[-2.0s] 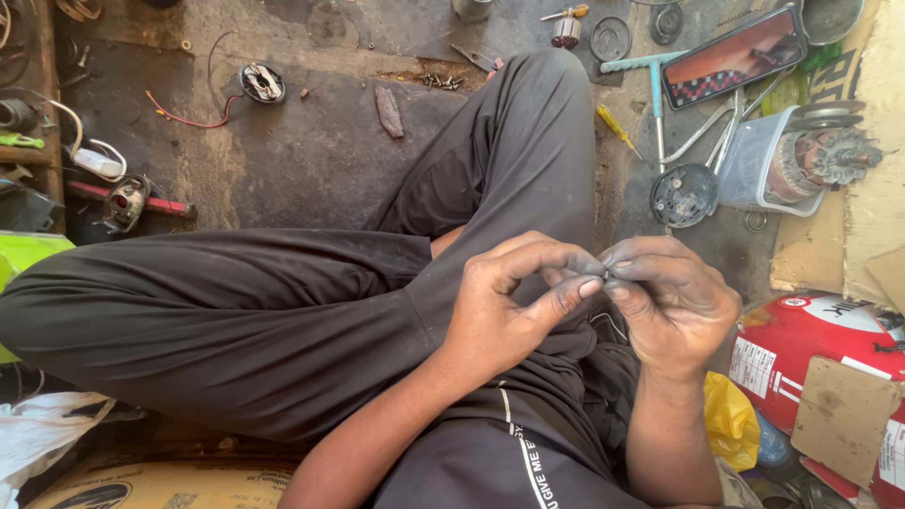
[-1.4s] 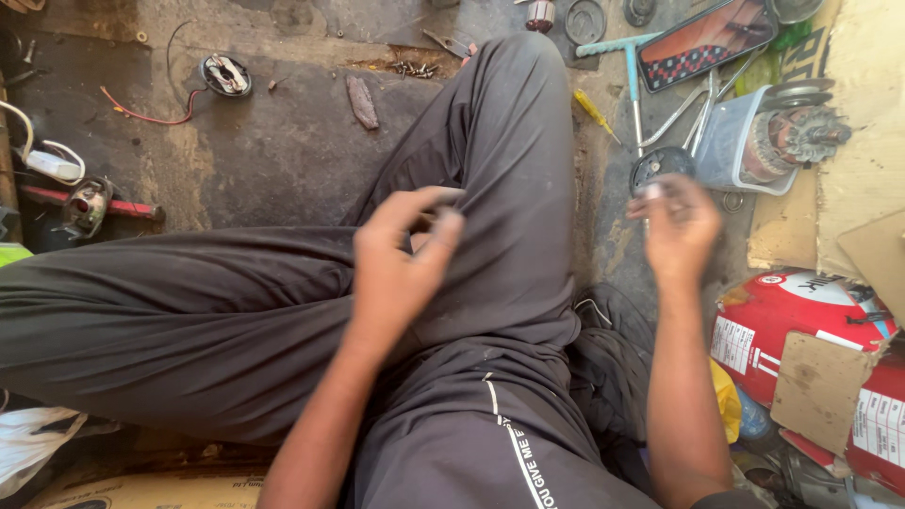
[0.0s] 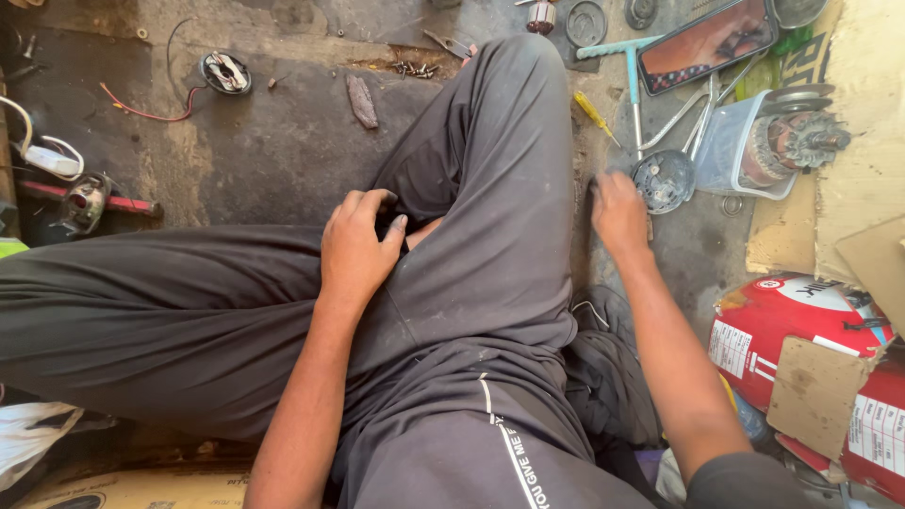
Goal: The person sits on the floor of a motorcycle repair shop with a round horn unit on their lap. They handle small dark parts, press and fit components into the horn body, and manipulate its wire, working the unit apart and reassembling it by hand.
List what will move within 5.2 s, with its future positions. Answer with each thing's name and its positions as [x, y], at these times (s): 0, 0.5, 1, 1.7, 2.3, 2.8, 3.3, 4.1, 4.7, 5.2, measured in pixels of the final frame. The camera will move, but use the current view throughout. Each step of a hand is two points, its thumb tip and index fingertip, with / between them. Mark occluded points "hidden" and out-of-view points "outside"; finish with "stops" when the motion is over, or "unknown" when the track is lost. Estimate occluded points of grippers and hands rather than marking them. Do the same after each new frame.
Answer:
small carbon brush with wire lead: hidden hidden hidden hidden hidden hidden [579, 216] [520, 232] [526, 240] [519, 237]
left hand: [402, 218]/[389, 197] [406, 219]/[391, 200] [405, 220]/[390, 199] [406, 218]/[392, 197] [406, 220]/[391, 198] [409, 221]/[393, 199] [518, 266]/[519, 227] [508, 259]/[503, 234] [504, 259]/[509, 224] [516, 252]/[502, 230]
right hand: [596, 190]/[597, 179] [600, 225]/[597, 208] [602, 178]/[603, 165] [601, 173]/[601, 159] [598, 177]/[599, 163] [598, 222]/[594, 205] [590, 220]/[574, 222] [540, 228]/[521, 225] [545, 235]/[519, 230] [523, 255]/[539, 232]

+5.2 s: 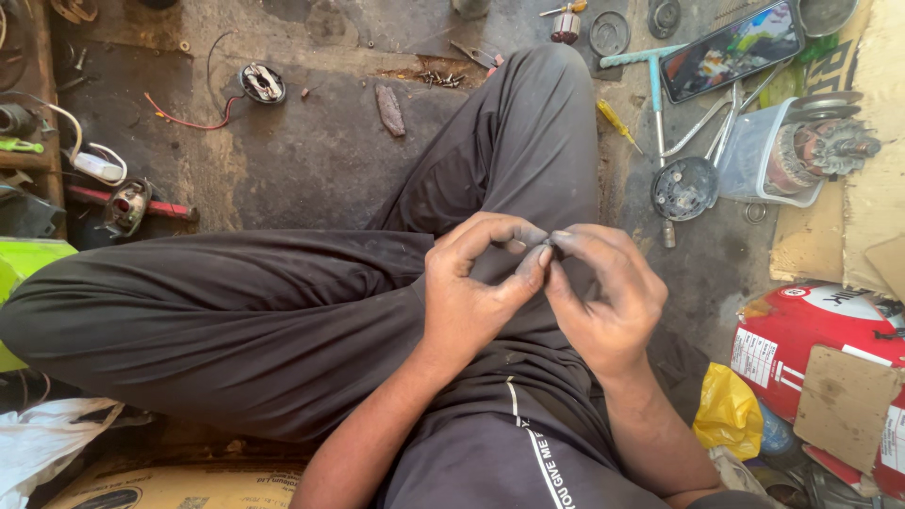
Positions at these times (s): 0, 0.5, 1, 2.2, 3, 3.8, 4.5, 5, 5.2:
small carbon brush with wire lead: [549, 242] [571, 248] [621, 219] hidden hidden hidden hidden hidden hidden
left hand: [546, 257]/[533, 234] [563, 257]/[557, 244] [561, 271]/[564, 245] [532, 257]/[537, 243] stops
right hand: [552, 260]/[569, 237] [579, 258]/[580, 246] [626, 225]/[624, 217] [620, 206]/[615, 189] [619, 205]/[616, 190] [618, 211]/[614, 199] [618, 191]/[616, 179] [620, 178]/[619, 168] [618, 186]/[618, 171]

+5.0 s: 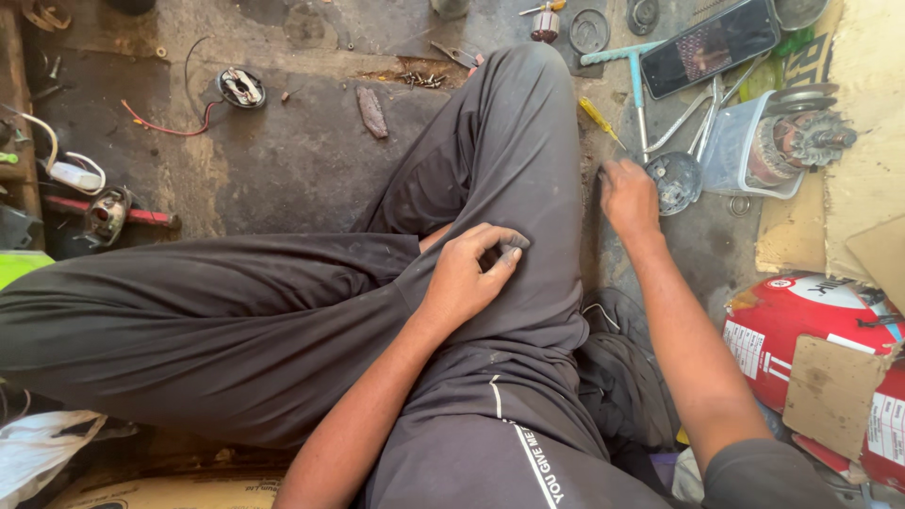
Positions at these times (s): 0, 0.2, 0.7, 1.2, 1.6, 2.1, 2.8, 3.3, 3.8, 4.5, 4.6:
left hand: [515, 255]/[521, 241] [516, 255]/[521, 241] [515, 254]/[519, 242] [515, 254]/[519, 242] [515, 255]/[518, 241] [515, 254]/[521, 242] [516, 254]/[521, 241] [514, 254]/[517, 240] [512, 255]/[516, 241] [421, 140]/[417, 124] [397, 97]/[380, 75]
right hand: [606, 175]/[604, 165] [604, 183]/[603, 168] [603, 183]/[604, 172] [603, 202]/[600, 188] [605, 173]/[606, 162] [604, 191]/[604, 180] [604, 210]/[598, 198] [603, 177]/[603, 165] [601, 191]/[603, 176] [581, 100]/[571, 102] [511, 61]/[503, 57]

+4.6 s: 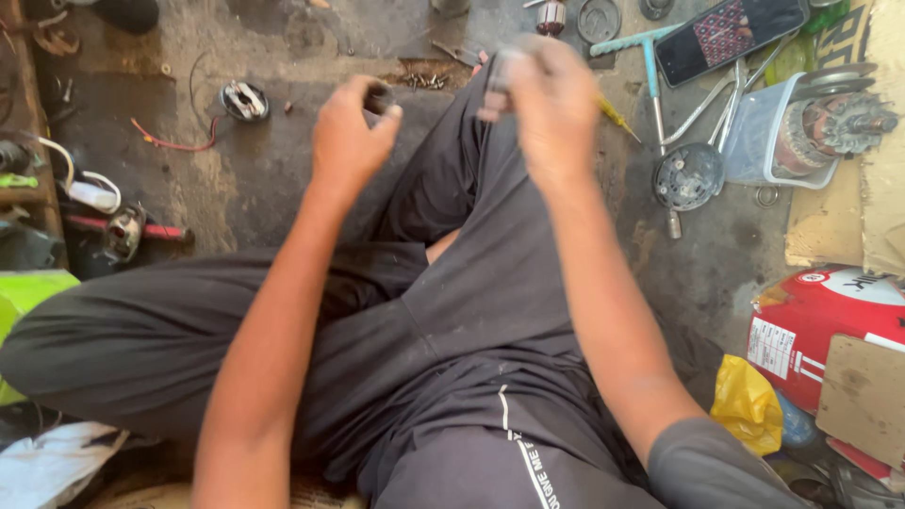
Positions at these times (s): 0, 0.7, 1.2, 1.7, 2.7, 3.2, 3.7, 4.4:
small carbon brush with wire lead: hidden [382, 71] [379, 77] [390, 66] [415, 42] [398, 49] [382, 74] [371, 70]
oblong reddish-grey stone: [375, 116] [383, 109] [379, 117] [365, 117] [357, 69] [358, 96] stops
left hand: [399, 100]/[382, 79] [406, 128]/[374, 93] [396, 134]/[372, 104] [390, 113]/[371, 94] [341, 52]/[331, 41] [333, 66]/[322, 30] [374, 83]/[369, 58] [337, 89]/[322, 58]
right hand: [514, 59]/[506, 55] [384, 65]/[385, 72] [379, 71]/[383, 79] [397, 43]/[394, 47] [420, 35]/[413, 38] [403, 47]/[393, 52] [397, 71]/[379, 74] [384, 73]/[380, 71]

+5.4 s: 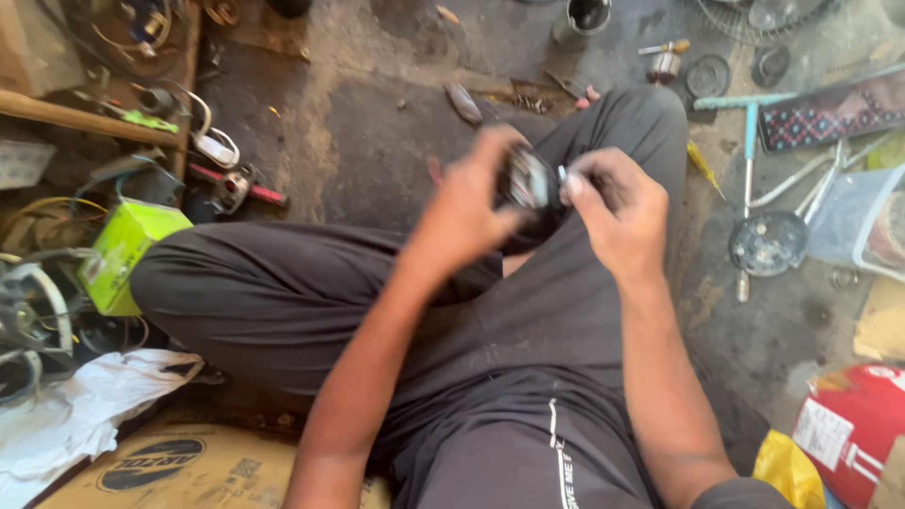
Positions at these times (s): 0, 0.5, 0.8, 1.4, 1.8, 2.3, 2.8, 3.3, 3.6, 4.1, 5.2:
small carbon brush with wire lead: [563, 174] [590, 253] [589, 259] [585, 261] [588, 264] stops
round black housing with red and black wires: [527, 182] [581, 253] stops
left hand: [521, 214]/[511, 145] [578, 280]/[585, 230] [579, 278]/[588, 232] [579, 278]/[581, 240] [580, 285]/[577, 244] stops
right hand: [571, 181]/[572, 178] [599, 261]/[603, 250] [598, 265]/[600, 252] [595, 268]/[596, 254] [596, 267]/[598, 254] [595, 263]/[595, 253] [599, 262]/[597, 252] [593, 275]/[593, 260] [595, 270]/[591, 255] [596, 270]/[589, 255] [596, 268]/[598, 257]

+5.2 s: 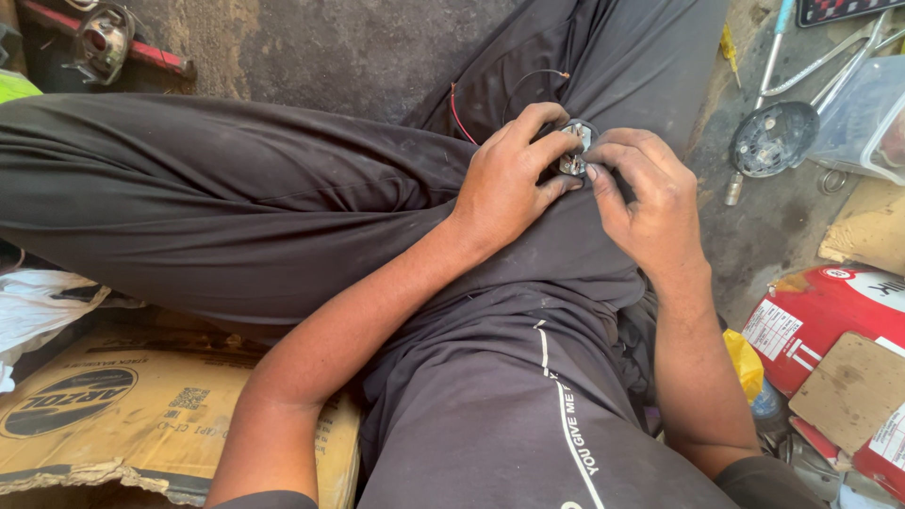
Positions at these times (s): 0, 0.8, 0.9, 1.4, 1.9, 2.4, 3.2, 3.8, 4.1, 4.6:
small carbon brush with wire lead: [585, 165] [581, 168] [582, 168] [578, 170] [589, 168] [600, 166] [599, 162] [609, 167] [617, 166] [607, 163]
left hand: [574, 191]/[573, 142] [575, 188]/[575, 139] [574, 188]/[575, 134] [574, 188]/[578, 139] [575, 190]/[581, 136] [586, 173]/[584, 138] [583, 167]/[587, 160] [590, 175]/[597, 166] [594, 181]/[594, 170] [588, 176]/[585, 161]
right hand: [593, 167]/[597, 154] [593, 174]/[598, 154] [593, 175]/[598, 155] [591, 171]/[596, 154] [601, 156]/[609, 146] [612, 161]/[618, 155] [600, 177]/[613, 148] [612, 181]/[624, 155] [624, 175]/[626, 156] [608, 177]/[615, 158]

